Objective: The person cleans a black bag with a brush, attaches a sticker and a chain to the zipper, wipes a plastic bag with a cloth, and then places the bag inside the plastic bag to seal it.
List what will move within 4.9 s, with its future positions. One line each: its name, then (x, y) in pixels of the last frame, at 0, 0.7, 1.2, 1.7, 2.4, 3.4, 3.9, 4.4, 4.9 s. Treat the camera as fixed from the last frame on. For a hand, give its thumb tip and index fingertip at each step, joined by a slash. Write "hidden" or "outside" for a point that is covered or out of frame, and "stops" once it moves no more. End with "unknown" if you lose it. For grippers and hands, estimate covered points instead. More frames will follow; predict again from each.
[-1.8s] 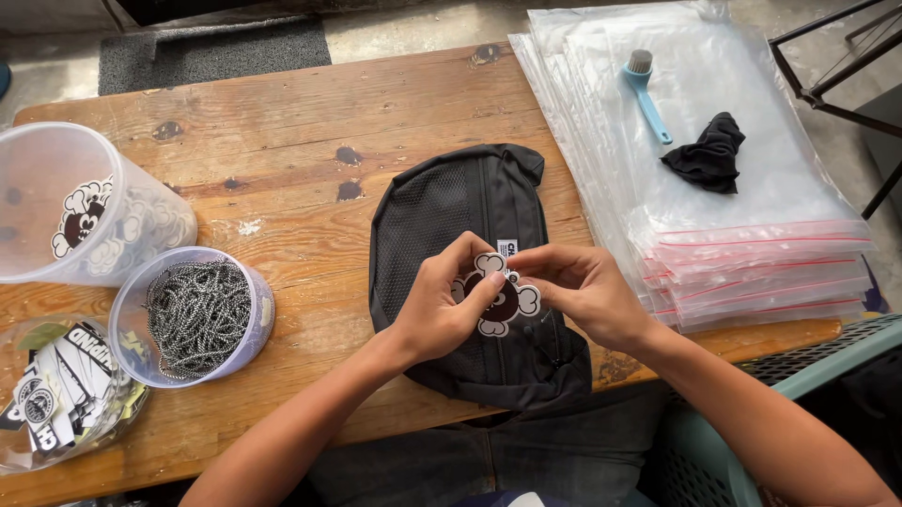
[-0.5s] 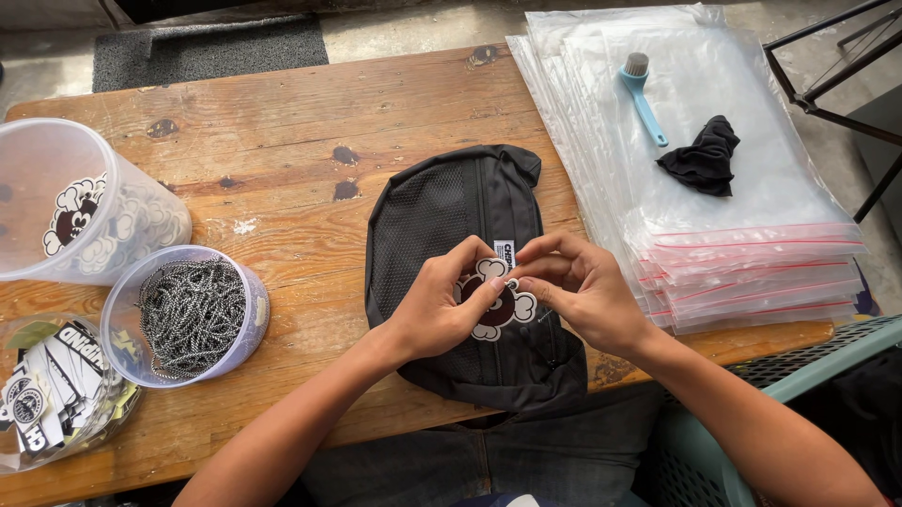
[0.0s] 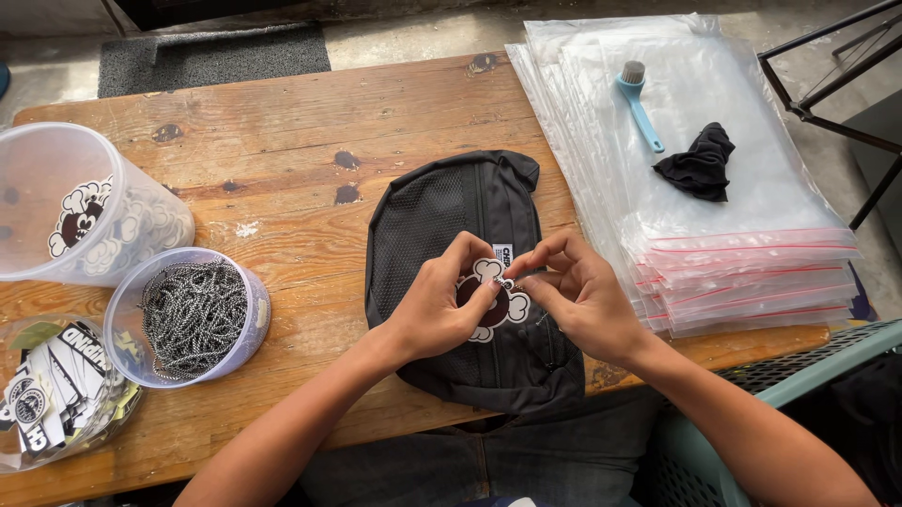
skull and crossbones sticker tag: (485, 300) (480, 312) (485, 328) (491, 330) (480, 326) (498, 342) (499, 342) (487, 334) (504, 347)
short metal ball chain: (506, 280) (519, 293) (522, 314) (520, 321) (523, 336) (517, 317) (515, 315) (519, 332) (533, 328)
left hand: (492, 280)/(492, 263) (489, 286)/(499, 270) (496, 302)/(508, 289) (502, 302)/(514, 289) (495, 309)/(509, 295) (509, 335)/(508, 330) (505, 327)/(504, 338) (474, 334)/(463, 334) (524, 332)/(531, 325)
right hand: (529, 280)/(536, 266) (536, 273)/(541, 251) (536, 301)/(532, 283) (525, 333)/(492, 322) (544, 331)/(542, 348) (548, 311)/(533, 299) (527, 330)/(521, 324) (531, 334)/(530, 332) (541, 334)/(541, 314)

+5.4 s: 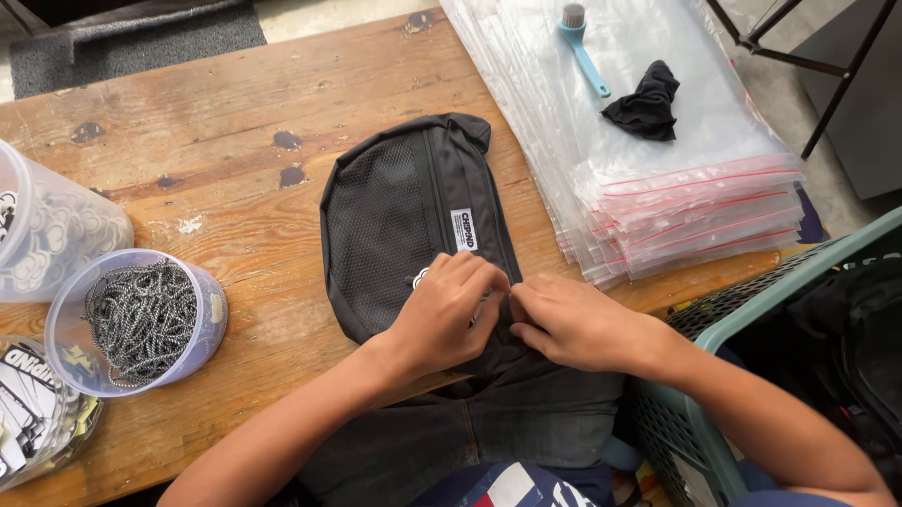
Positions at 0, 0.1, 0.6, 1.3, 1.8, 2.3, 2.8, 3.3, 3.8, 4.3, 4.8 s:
skull and crossbones sticker tag: (448, 299) (445, 293) (448, 277) (458, 284) (465, 286) (464, 286) (465, 285) (461, 286) (470, 274) (478, 282) (482, 288)
short metal ball chain: hidden hidden hidden (534, 286) (533, 286) (533, 284) (535, 289) (537, 297) (513, 282) (513, 286) (515, 290)
left hand: (498, 294)/(501, 292) (499, 295)/(505, 296) (511, 283)/(517, 282) (526, 290)/(527, 288) (527, 290)/(533, 283) (528, 291)/(532, 284) (530, 288)/(531, 286) (532, 285)/(529, 278) (467, 261)/(500, 253) (475, 275)/(483, 257) (480, 269)/(483, 271)
right hand: (514, 330)/(527, 322) (518, 316)/(532, 318) (536, 282)/(541, 281) (545, 286)/(547, 284) (543, 282)/(540, 280) (539, 287)/(542, 278) (535, 293)/(546, 296) (542, 298)/(554, 301) (544, 281)/(547, 286) (537, 282)/(535, 273) (536, 282)/(531, 274)

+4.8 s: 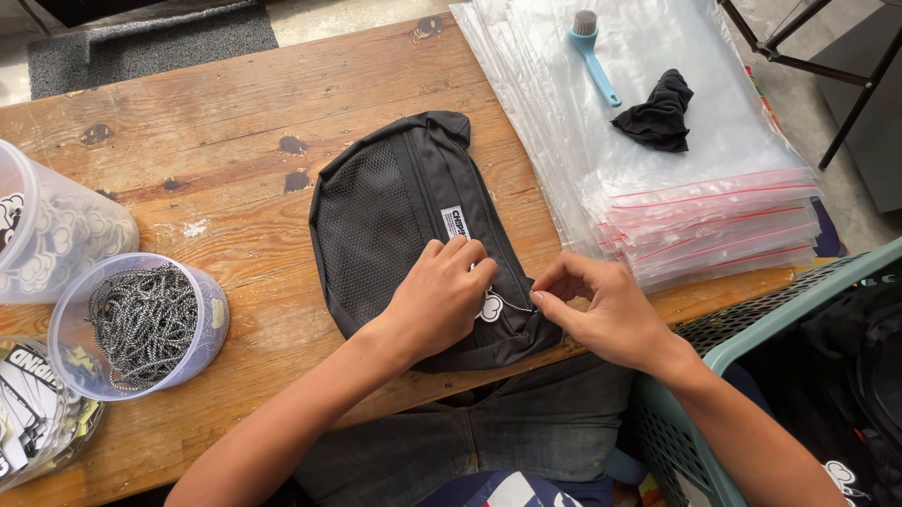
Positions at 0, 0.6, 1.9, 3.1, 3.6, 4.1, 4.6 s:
skull and crossbones sticker tag: (482, 300) (500, 306) (510, 303) stops
short metal ball chain: (516, 304) (514, 287) (532, 277) (528, 279) (528, 283) (532, 280) (529, 287)
left hand: (481, 281)/(483, 283) (493, 277)/(500, 277) (517, 280)/(538, 277) (517, 288)/(528, 263) (521, 292)/(523, 267) (524, 294)/(532, 266) (526, 280)/(540, 289)
right hand: (537, 297)/(532, 288) (521, 289)/(514, 277) (539, 276)/(535, 265) (535, 281)/(523, 283) (540, 282)/(531, 282) (535, 279)/(534, 285) (534, 277)/(531, 286)

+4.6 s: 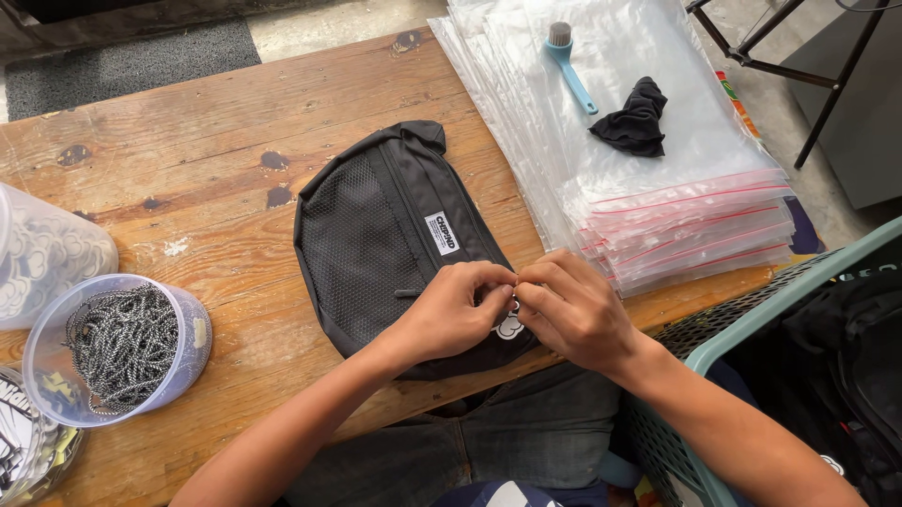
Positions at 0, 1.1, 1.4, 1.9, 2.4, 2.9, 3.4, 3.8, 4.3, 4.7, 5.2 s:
left hand: (511, 287)/(526, 296) (500, 296)/(503, 304) (504, 296)/(507, 302) (513, 290)/(518, 287) (510, 293)/(518, 295) (512, 292)/(518, 294) (511, 293)/(513, 301) (507, 294)/(509, 298) (512, 294)/(512, 298) (511, 292)/(515, 296) (511, 288)/(518, 289)
right hand: (518, 284)/(516, 294) (527, 287)/(538, 293) (531, 282)/(541, 288) (526, 285)/(530, 297) (526, 282)/(530, 302) (521, 289)/(523, 292) (526, 293)/(514, 298) (528, 289)/(525, 294) (524, 288)/(525, 292) (527, 289)/(525, 294) (537, 282)/(535, 285)

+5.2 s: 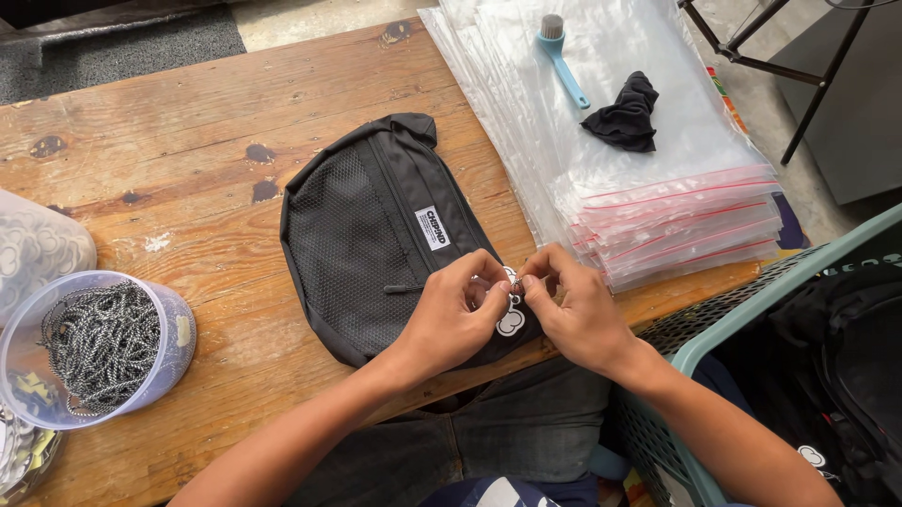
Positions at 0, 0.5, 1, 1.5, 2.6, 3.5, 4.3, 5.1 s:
black zippered pouch with mesh pocket: (395, 239) (395, 239) (395, 239) (395, 239) (395, 239) (471, 238) (754, 469) (716, 433)
skull and crossbones sticker tag: (495, 303) (496, 305) (492, 309) (478, 299) (688, 425) stops
short metal ball chain: (514, 289) (514, 282) (511, 288) (480, 307) (480, 307) (480, 307) hidden hidden
left hand: (502, 284)/(509, 286) (509, 284)/(512, 284) (498, 289)/(501, 288) (471, 274)/(477, 263) (451, 418)/(438, 343) (288, 319)/(287, 319) (741, 428)/(709, 403) (576, 229)/(598, 210)
right hand: (529, 279)/(526, 282) (523, 272)/(520, 278) (526, 280)/(516, 283) (494, 335)/(487, 275) (397, 280)/(409, 241) (570, 204)/(602, 229) outside (693, 245)/(712, 234)

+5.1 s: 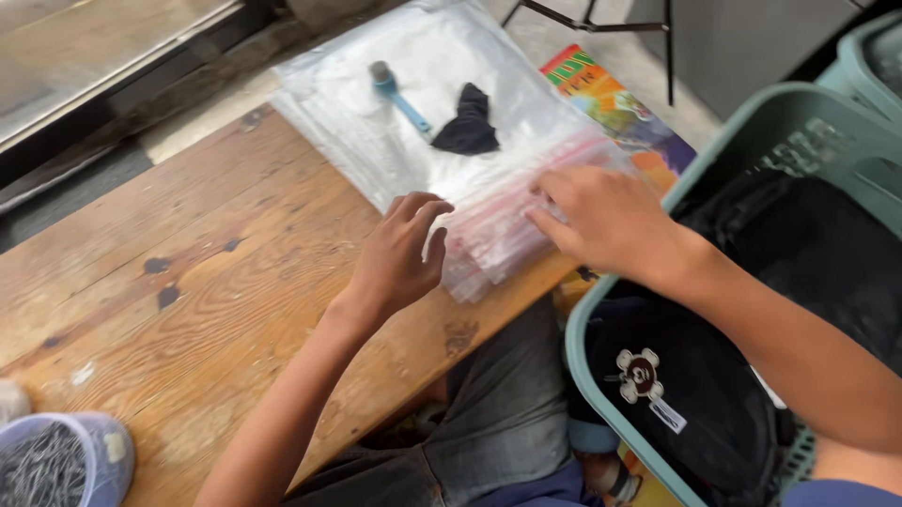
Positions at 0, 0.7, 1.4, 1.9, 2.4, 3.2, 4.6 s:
black cloth: (467, 125) (457, 144) (460, 125) (383, 192) (295, 269) (244, 328) (188, 216)
light blue brush: (399, 99) (399, 99) (428, 105) (450, 122) (409, 144) stops
clear zip plastic bag: (462, 113) (462, 113) (452, 134) (324, 228) (284, 290) (285, 290) (264, 295)
left hand: (438, 233)/(450, 210) (432, 214)/(440, 211) (422, 227)/(436, 226) (272, 339)/(292, 335) (221, 333)/(214, 298) (210, 345)/(187, 295) (244, 394)/(187, 312)
right hand: (534, 213)/(550, 198) (468, 142)/(462, 136) (445, 132)/(472, 122) (466, 153)/(497, 130) (319, 278)/(274, 268) (268, 314)/(233, 320) (189, 207)/(178, 199)

